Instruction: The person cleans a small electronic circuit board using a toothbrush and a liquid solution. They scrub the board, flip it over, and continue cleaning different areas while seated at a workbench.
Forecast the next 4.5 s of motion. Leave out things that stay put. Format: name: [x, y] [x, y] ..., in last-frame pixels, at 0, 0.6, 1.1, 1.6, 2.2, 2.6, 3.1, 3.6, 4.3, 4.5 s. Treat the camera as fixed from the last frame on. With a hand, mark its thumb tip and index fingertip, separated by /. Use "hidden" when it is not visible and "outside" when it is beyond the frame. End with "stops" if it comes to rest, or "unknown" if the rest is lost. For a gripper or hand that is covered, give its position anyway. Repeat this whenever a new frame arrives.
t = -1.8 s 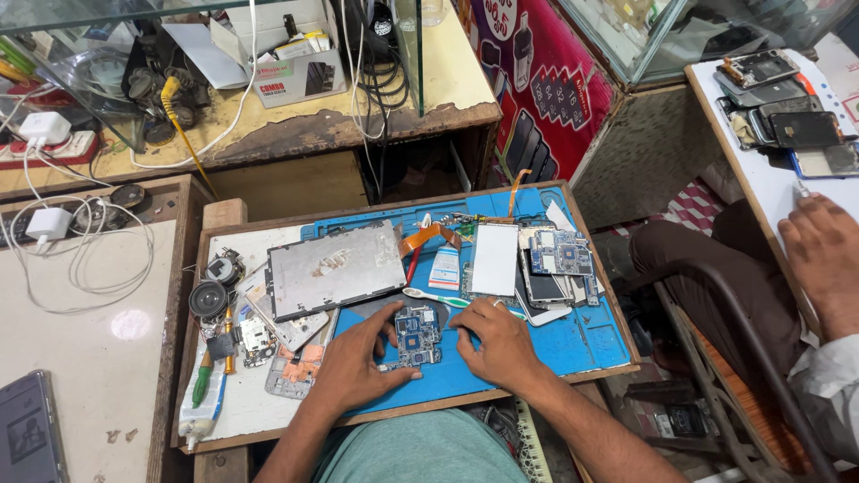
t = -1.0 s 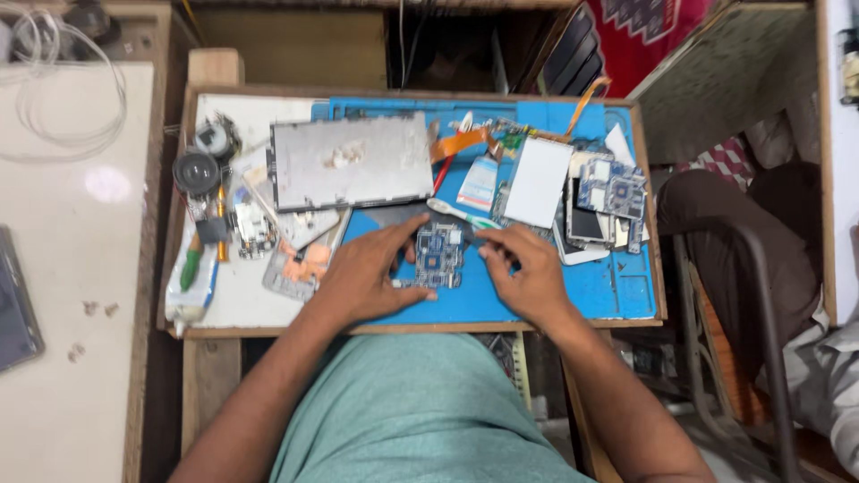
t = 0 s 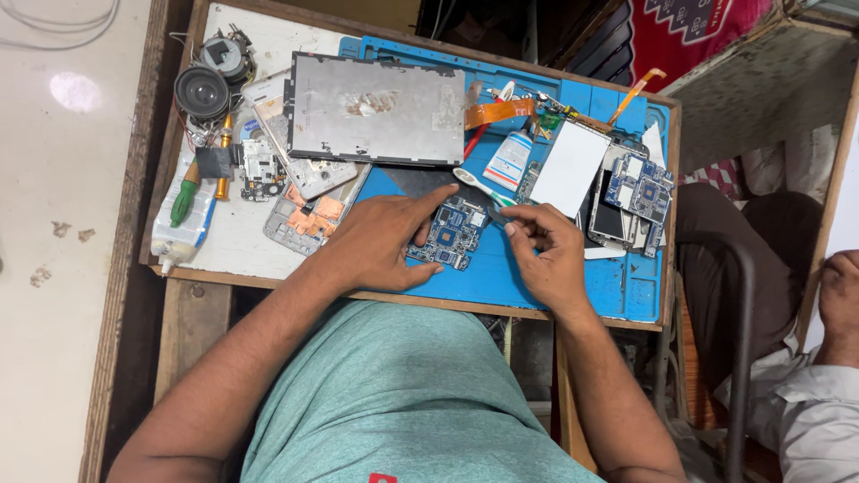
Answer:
small thin metal blade: [495, 216] [487, 217] [485, 221] [488, 222] [478, 227] [486, 222] [482, 228] [490, 219] stops
right hand: [509, 226]/[503, 211] [501, 223]/[494, 215] [501, 223]/[495, 217] [498, 219]/[491, 216] [492, 221]/[486, 219] [498, 217]/[491, 216] [497, 219]/[489, 217] [499, 215]/[492, 213] [494, 225]/[492, 214] [494, 225]/[491, 212]

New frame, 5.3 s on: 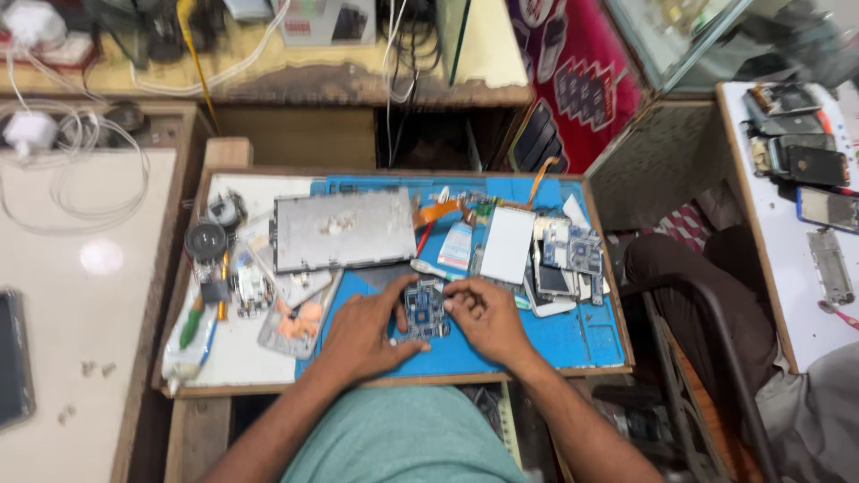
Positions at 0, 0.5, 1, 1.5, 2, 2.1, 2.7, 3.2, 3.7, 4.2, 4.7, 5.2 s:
small blue circuit board: [425, 310] [421, 307] [421, 307] [422, 308] [423, 309] [423, 308] [423, 307] [422, 306] [422, 307] [424, 307] [430, 299] [399, 306]
left hand: [426, 352]/[415, 275] [421, 353]/[409, 275] [422, 352]/[410, 276] [419, 348]/[412, 276] [419, 347]/[411, 276] [420, 347]/[412, 276] [423, 347]/[409, 275] [424, 348]/[408, 275] [421, 349]/[408, 272] [421, 349]/[407, 269] [421, 343]/[415, 268] [391, 333]/[381, 265]

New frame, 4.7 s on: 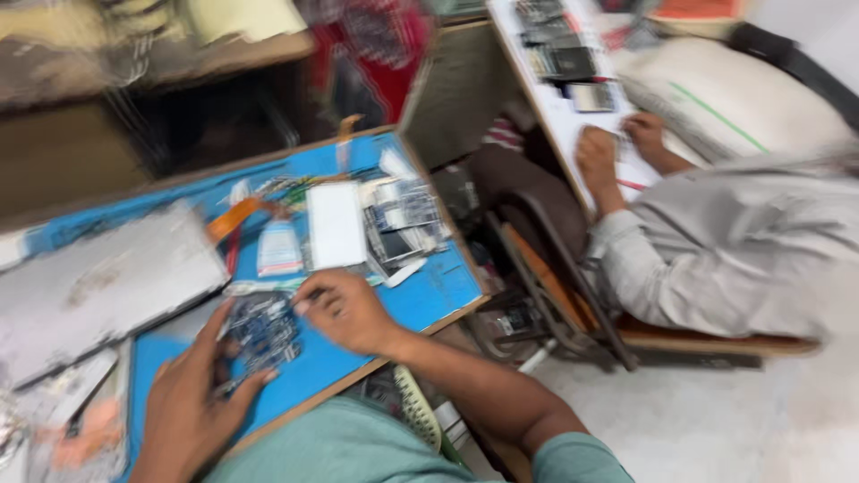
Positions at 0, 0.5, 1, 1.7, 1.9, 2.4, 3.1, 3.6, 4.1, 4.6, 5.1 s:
small blue circuit board: [263, 331] [239, 346] [249, 346] stops
small thin metal blade: [294, 305] [279, 320] [290, 298] [270, 301] [271, 301] [269, 304] stops
left hand: [274, 382]/[228, 306] [242, 379]/[192, 312] [263, 387]/[210, 312] [261, 384]/[203, 309] [262, 384]/[205, 310] [263, 381]/[217, 313] stops
right hand: [302, 309]/[300, 304] [291, 325]/[285, 317] [299, 296]/[300, 278] [272, 288]/[274, 279] stops

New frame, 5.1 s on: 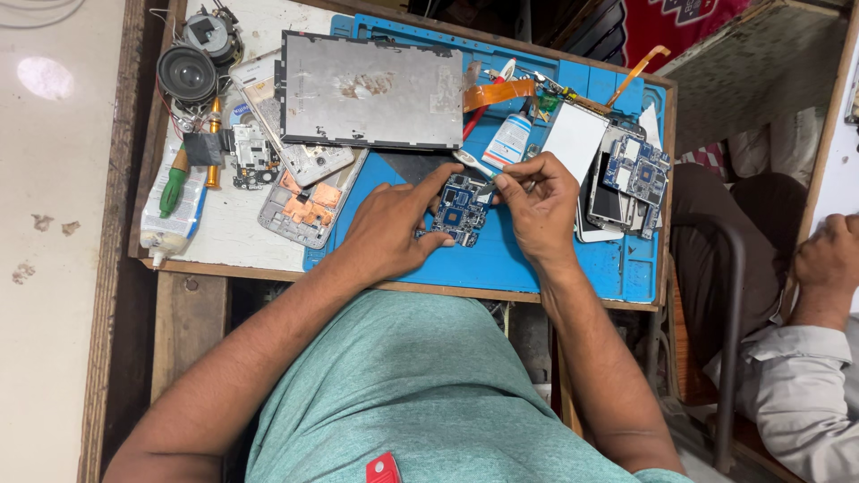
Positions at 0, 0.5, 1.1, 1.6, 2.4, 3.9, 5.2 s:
right hand: [499, 173]/[507, 171] [499, 174]/[507, 172] [495, 175]/[499, 170] [501, 177]/[506, 172] [492, 182]/[498, 169] [500, 180]/[506, 176] [492, 195]/[497, 188]

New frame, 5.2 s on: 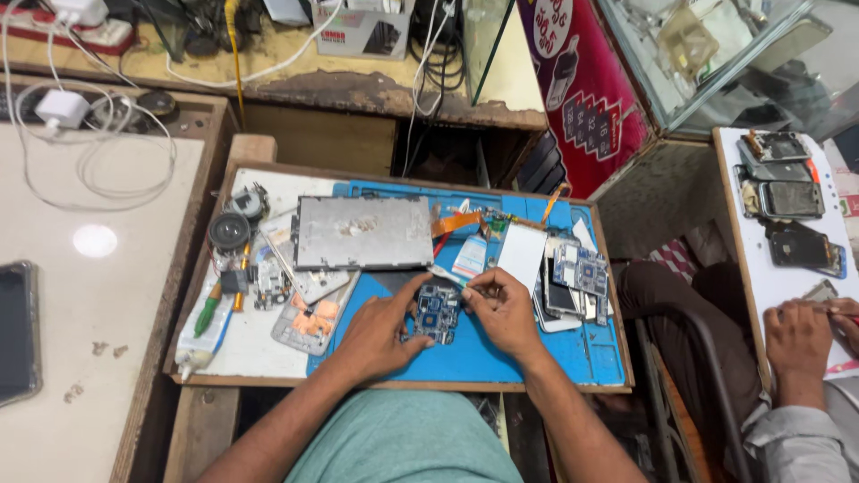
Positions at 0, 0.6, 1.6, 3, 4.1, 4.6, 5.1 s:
small thin metal blade: [459, 295] [459, 303] [462, 303] [456, 306] [452, 321] stops
left hand: [430, 349]/[427, 275] [427, 351]/[423, 273] [430, 344]/[430, 279] [439, 368]/[425, 290] [432, 353]/[426, 288] stops
right hand: [465, 294]/[469, 288] [471, 305]/[466, 296] [473, 302]/[467, 298] [471, 316]/[462, 305] [462, 335]/[460, 330] [458, 336]/[458, 332] [451, 331]/[464, 341]

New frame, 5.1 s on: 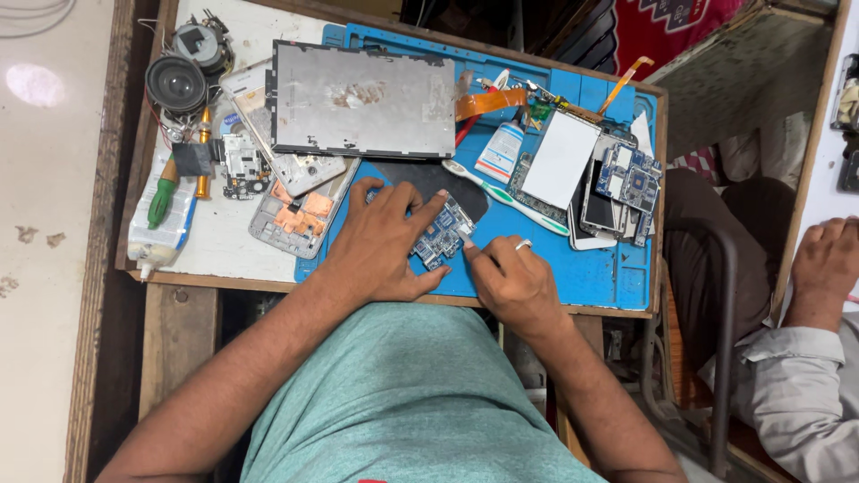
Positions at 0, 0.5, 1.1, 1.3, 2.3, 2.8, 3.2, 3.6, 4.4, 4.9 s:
small thin metal blade: [466, 239] [464, 238] [463, 238] [462, 237] [477, 240] [483, 219] [490, 219] hidden hidden hidden
left hand: [442, 274]/[439, 194] [443, 272]/[438, 192] [444, 270]/[440, 191] [444, 269]/[440, 190] [436, 263]/[447, 190] stops
right hand: [466, 248]/[480, 262] [469, 257]/[466, 246] [466, 260]/[464, 246] [464, 257]/[464, 247] [494, 243]/[492, 234] [492, 231]/[492, 220] [498, 224]/[504, 219] [503, 226]/[511, 224] [495, 223]/[509, 222] [495, 224]/[508, 225]

